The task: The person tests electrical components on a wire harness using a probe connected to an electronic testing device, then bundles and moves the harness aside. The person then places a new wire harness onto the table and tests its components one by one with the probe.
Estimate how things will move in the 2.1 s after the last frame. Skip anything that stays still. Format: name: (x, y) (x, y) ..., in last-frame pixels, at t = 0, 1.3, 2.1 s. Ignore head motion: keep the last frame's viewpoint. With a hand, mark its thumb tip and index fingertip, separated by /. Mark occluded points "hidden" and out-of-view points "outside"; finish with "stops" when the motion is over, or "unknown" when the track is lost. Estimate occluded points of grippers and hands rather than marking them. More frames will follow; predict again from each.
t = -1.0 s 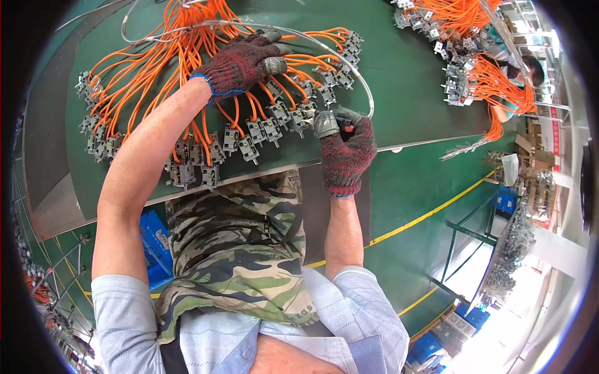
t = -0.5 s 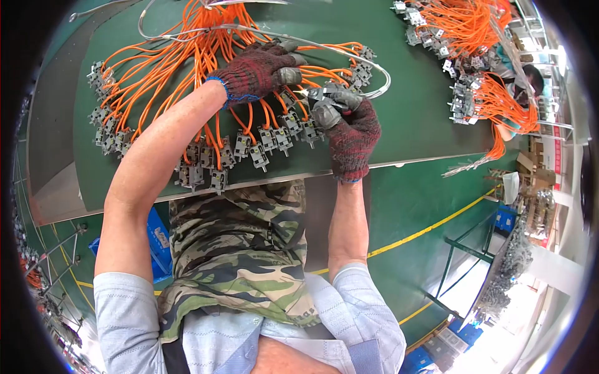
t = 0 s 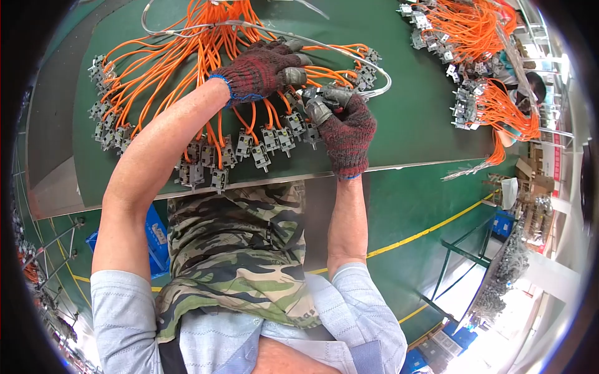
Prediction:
test probe with clear cable: (320, 95) (318, 135) (303, 148)
right hand: (314, 105)/(324, 94) (313, 132)/(326, 131) (296, 142)/(313, 140)

